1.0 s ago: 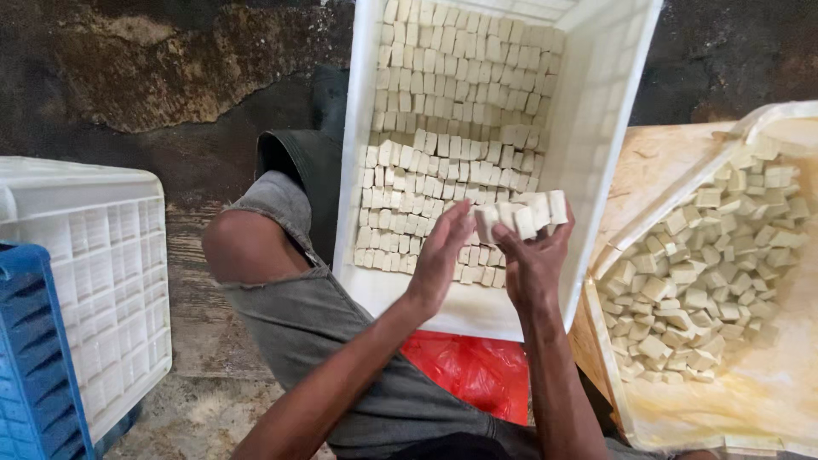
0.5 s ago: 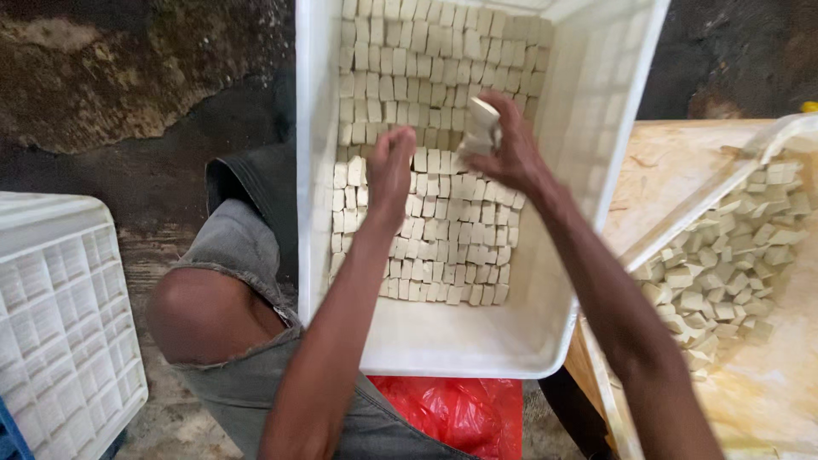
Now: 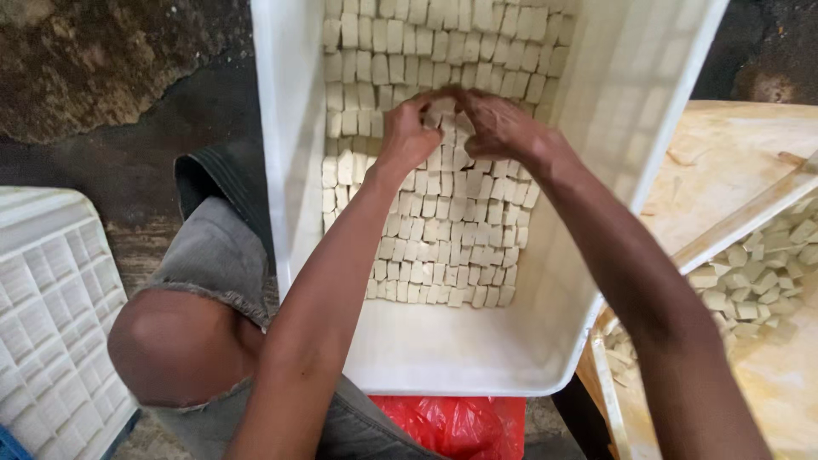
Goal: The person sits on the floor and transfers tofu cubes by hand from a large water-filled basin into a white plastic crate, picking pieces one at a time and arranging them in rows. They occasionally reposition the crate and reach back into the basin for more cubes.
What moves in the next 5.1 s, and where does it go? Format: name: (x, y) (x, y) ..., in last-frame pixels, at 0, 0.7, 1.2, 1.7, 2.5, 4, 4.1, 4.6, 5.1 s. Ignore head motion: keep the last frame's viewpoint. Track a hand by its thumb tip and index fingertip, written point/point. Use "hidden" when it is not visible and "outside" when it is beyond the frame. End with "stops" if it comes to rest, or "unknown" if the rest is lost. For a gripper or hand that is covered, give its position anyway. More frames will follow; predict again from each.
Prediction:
handful of white tofu cubes: hidden hidden (598, 277) (594, 286) (591, 265) (503, 191) (437, 154) (353, 144) (355, 146)
left hand: (439, 124)/(443, 92) (395, 156)/(381, 126) (460, 195)/(439, 164) (554, 178)/(495, 153) (551, 185)/(493, 157) (366, 168)/(349, 127) (370, 169)/(352, 126) (388, 204)/(365, 162) (373, 167)/(361, 132)
right hand: (483, 136)/(440, 101) (640, 300)/(656, 296) (586, 276)/(604, 272) (581, 281)/(604, 273) (580, 254)/(618, 246) (506, 216)/(516, 163) (436, 177)/(444, 125) (376, 151)/(338, 123) (391, 130)/(364, 109)

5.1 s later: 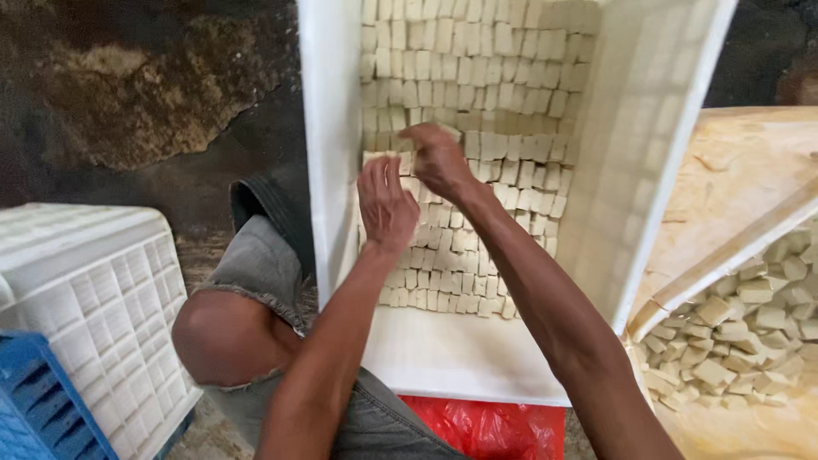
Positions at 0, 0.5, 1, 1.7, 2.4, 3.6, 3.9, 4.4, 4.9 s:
handful of white tofu cubes: hidden hidden hidden (722, 329) (715, 305) (679, 269) (715, 301) (736, 320) outside
left hand: (408, 181)/(397, 149) (433, 136)/(413, 135) (404, 137)/(387, 134) (403, 145)/(389, 133) (406, 145)/(397, 140) (409, 145)/(398, 153) (406, 155)/(392, 140) (409, 156)/(391, 139) (421, 158)/(403, 140)
right hand: (424, 146)/(400, 128) (745, 349)/(753, 338) (663, 329)/(683, 310) (724, 321)/(739, 314) (711, 300)/(740, 303) (648, 270)/(691, 253) (695, 296)/(733, 292) (709, 327)/(752, 303) outside

